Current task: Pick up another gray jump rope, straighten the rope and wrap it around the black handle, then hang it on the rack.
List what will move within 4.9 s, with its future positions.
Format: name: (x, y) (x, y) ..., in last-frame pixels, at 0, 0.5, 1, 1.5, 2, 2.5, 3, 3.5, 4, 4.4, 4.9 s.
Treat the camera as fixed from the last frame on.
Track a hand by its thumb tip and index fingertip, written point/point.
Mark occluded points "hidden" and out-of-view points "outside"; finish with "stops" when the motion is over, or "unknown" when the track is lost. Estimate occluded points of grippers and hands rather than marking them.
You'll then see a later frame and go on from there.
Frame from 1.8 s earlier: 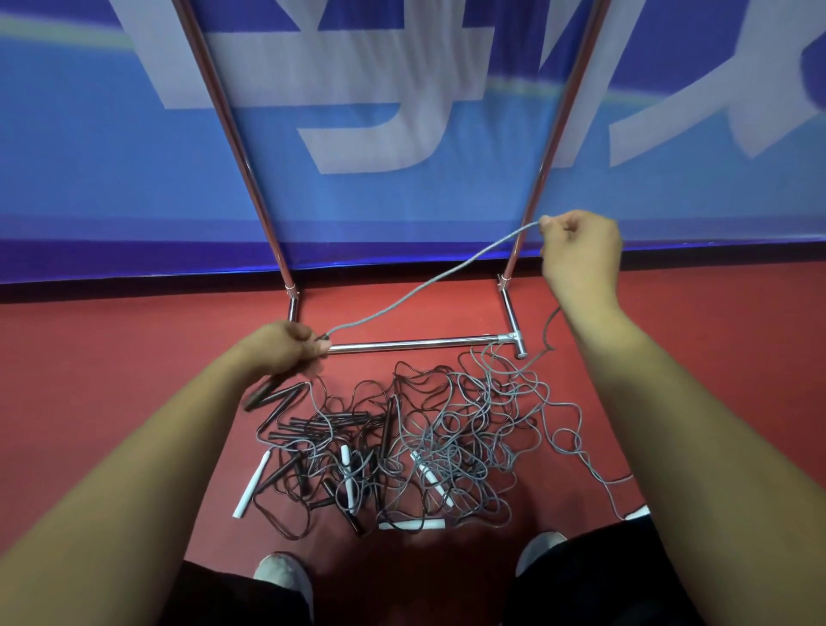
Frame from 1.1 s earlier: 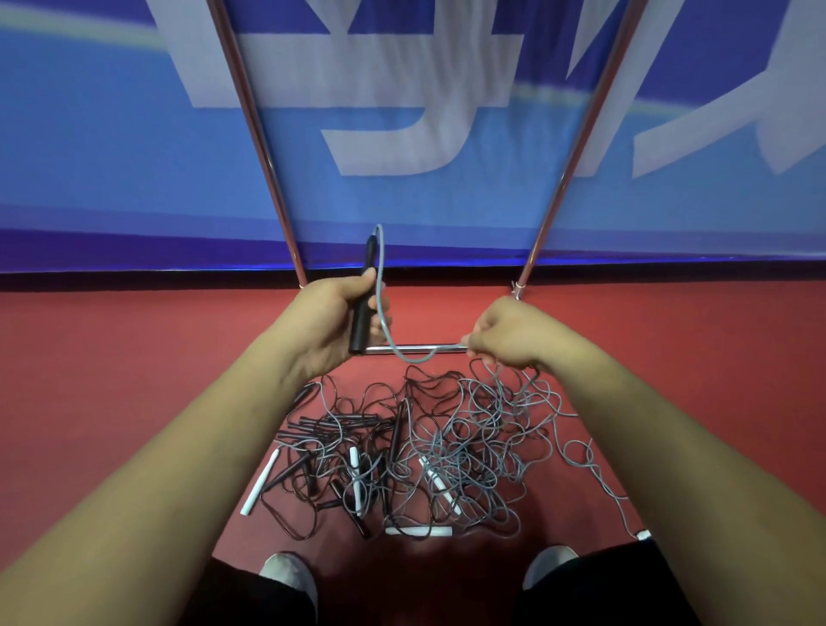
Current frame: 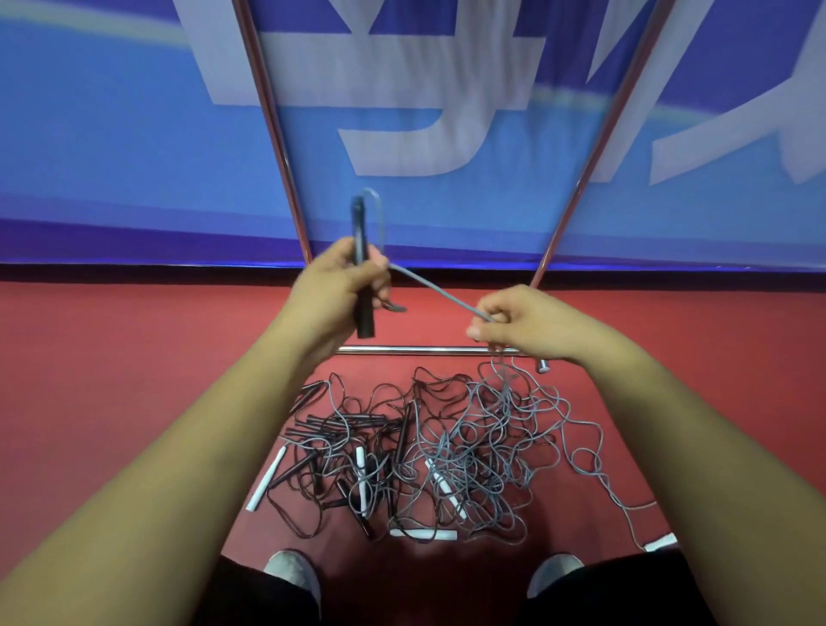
gray jump rope with black handles: (361, 265) (352, 267) (331, 270) (384, 282) (310, 262) (409, 290) (344, 262) (359, 272) (373, 263) (350, 274) (373, 252)
left hand: (383, 268)/(378, 265) (361, 282)/(363, 287) (355, 243)/(344, 249) (401, 294)/(414, 269) (326, 230)/(330, 245) (420, 303)/(426, 316) (359, 267)/(367, 274) (382, 242)/(375, 263) (387, 267)/(399, 262) (370, 239)/(366, 255) (388, 253)/(401, 259)
right hand: (464, 331)/(484, 340) (465, 341)/(474, 350) (496, 347)/(511, 355) (444, 342)/(450, 352) (518, 354)/(534, 365) (428, 309)/(433, 322) (487, 306)/(487, 314) (467, 320)/(486, 333) (457, 306)/(455, 314) (495, 347)/(507, 361) (456, 298)/(454, 306)

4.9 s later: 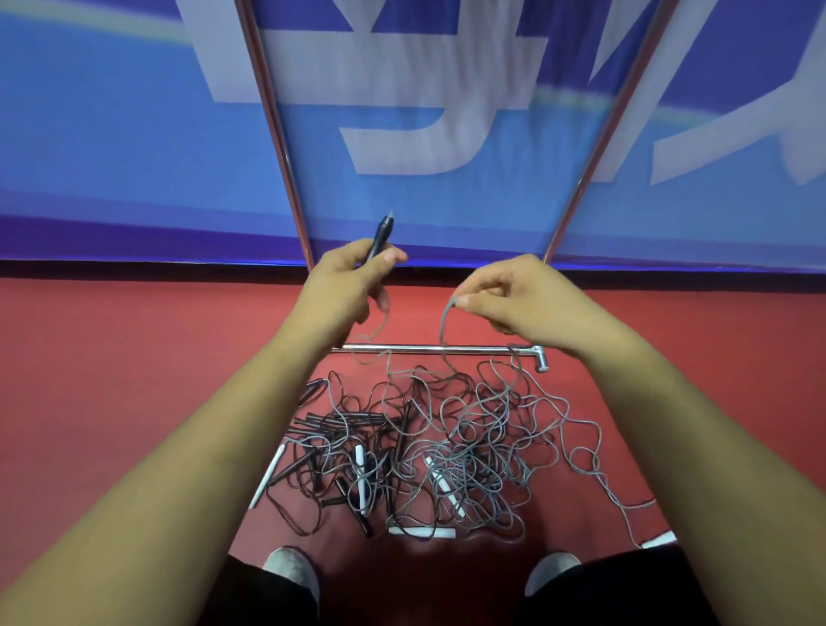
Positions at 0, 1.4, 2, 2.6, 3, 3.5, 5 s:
gray jump rope with black handles: (374, 252) (406, 302) (334, 255) (383, 271) (321, 268) (416, 319) (381, 300)
left hand: (390, 253)/(402, 259) (425, 295)/(423, 299) (348, 263)/(349, 254) (422, 275)/(397, 262) (345, 284)/(329, 283) (440, 329)/(433, 338) (408, 280)/(413, 287)
right hand: (457, 299)/(455, 307) (447, 293)/(445, 304) (474, 318)/(477, 319) (449, 346)/(455, 349) (483, 346)/(492, 354) (450, 332)/(452, 334) (479, 363)/(472, 348)

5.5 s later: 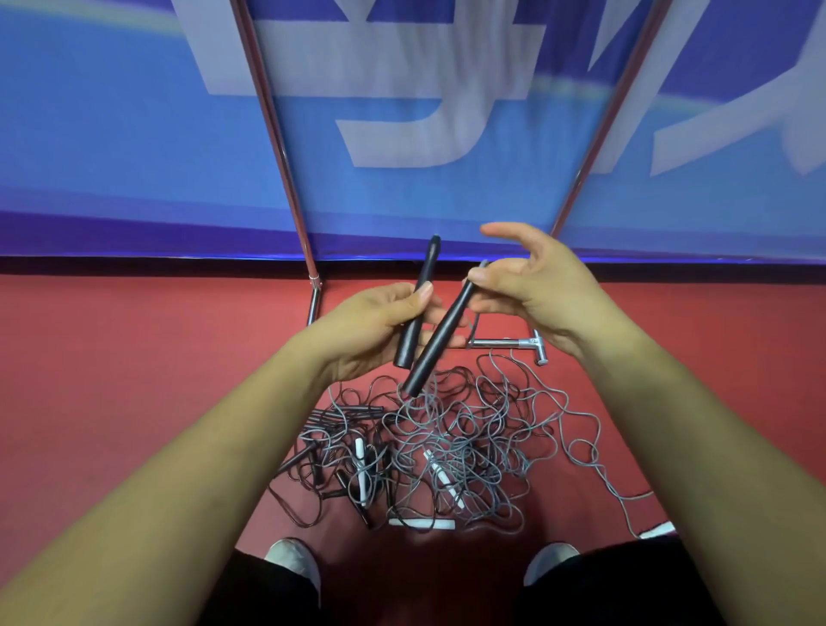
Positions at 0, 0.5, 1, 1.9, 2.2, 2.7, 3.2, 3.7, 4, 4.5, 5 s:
gray jump rope with black handles: (430, 318) (438, 320) (466, 341) (384, 245) (360, 237) (352, 247) (338, 241) (358, 266) (424, 298) (428, 309) (436, 335)
left hand: (434, 292)/(450, 301) (449, 315)/(470, 323) (466, 365)/(488, 356) (401, 266)/(408, 257) (383, 251)/(386, 242) (371, 248)/(381, 248) (358, 248)/(361, 247) (377, 268)/(381, 272) (434, 319)/(437, 313) (433, 329)/(440, 318) (441, 349)/(451, 343)
right hand: (472, 276)/(477, 244) (478, 259)/(467, 239) (487, 277)/(484, 277) (477, 274)/(471, 287) (433, 296)/(434, 317) (406, 312)/(399, 325) (405, 354)/(390, 342) (400, 362)/(397, 361) (442, 302)/(441, 305) (480, 303)/(480, 290) (476, 304)/(447, 289)

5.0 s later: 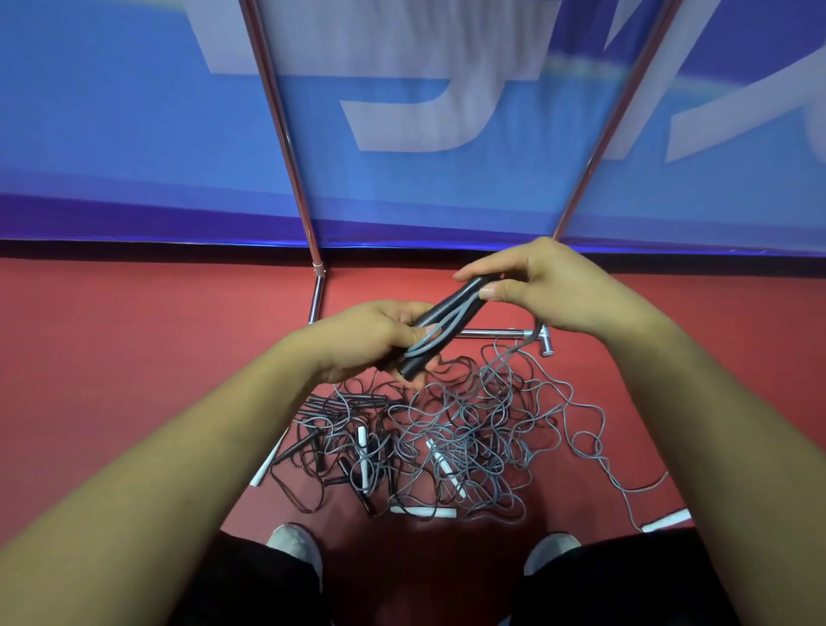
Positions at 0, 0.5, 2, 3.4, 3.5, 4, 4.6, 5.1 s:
gray jump rope with black handles: (441, 323) (444, 323) (371, 228) (451, 315) (451, 304) (365, 209) (366, 262) (432, 338)
left hand: (446, 337)/(456, 331) (453, 347)/(445, 345) (373, 239)/(381, 226) (461, 332)/(461, 333) (459, 324)/(459, 325) (360, 214)/(371, 178) (373, 275)/(359, 253) (441, 369)/(430, 337)
right hand: (483, 292)/(453, 275) (483, 290)/(456, 265) (481, 291)/(475, 296) (485, 256)/(494, 254) (492, 250)/(496, 250) (512, 262)/(511, 268) (460, 310)/(464, 314) (483, 258)/(478, 260)

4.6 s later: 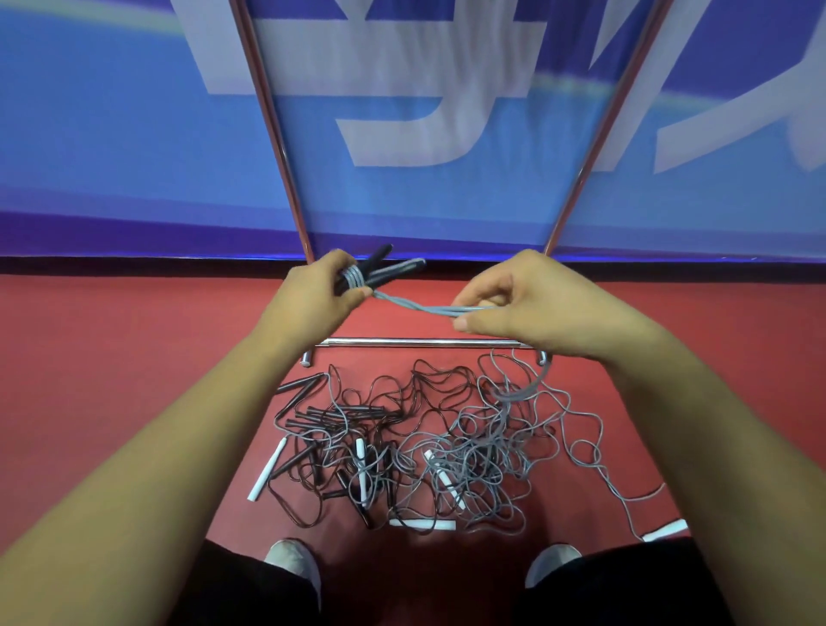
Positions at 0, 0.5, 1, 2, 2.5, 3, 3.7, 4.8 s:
gray jump rope with black handles: (360, 276) (426, 350) (434, 311) (343, 243) (365, 266) (414, 333) (422, 294) (389, 264)
left hand: (368, 288)/(354, 267) (436, 380)/(424, 348) (447, 327)/(455, 325) (336, 235)/(343, 250) (371, 268)/(369, 254) (437, 363)/(417, 323) (433, 308)/(432, 311) (400, 265)/(398, 248)
right hand: (451, 323)/(455, 326) (473, 271)/(468, 273) (510, 247)/(522, 243) (493, 284)/(498, 315) (472, 303)/(480, 316) (457, 277)/(463, 283) (487, 273)/(493, 288) (457, 300)/(461, 313)

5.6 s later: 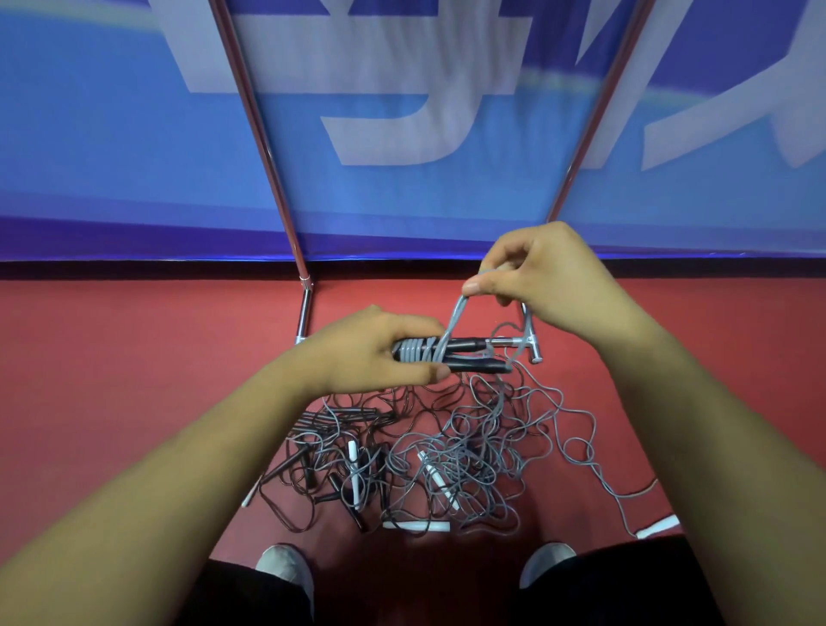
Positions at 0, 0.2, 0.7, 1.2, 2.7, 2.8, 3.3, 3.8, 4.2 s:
gray jump rope with black handles: (429, 352) (415, 320) (378, 268) (360, 258) (363, 266) (354, 267) (352, 268) (361, 280) (415, 345)
left hand: (447, 368)/(441, 364) (430, 331)/(431, 332) (377, 254)/(393, 231) (379, 261)/(370, 248) (366, 241)/(374, 256) (356, 238)/(366, 252) (351, 243)/(360, 252) (383, 289)/(365, 278) (448, 367)/(430, 352)
right hand: (460, 287)/(481, 288) (482, 270)/(486, 273) (466, 288)/(470, 290) (459, 289)/(474, 297) (466, 269)/(464, 280) (461, 269)/(463, 279) (465, 281)/(468, 288) (438, 310)/(447, 312) (446, 280)/(447, 286)

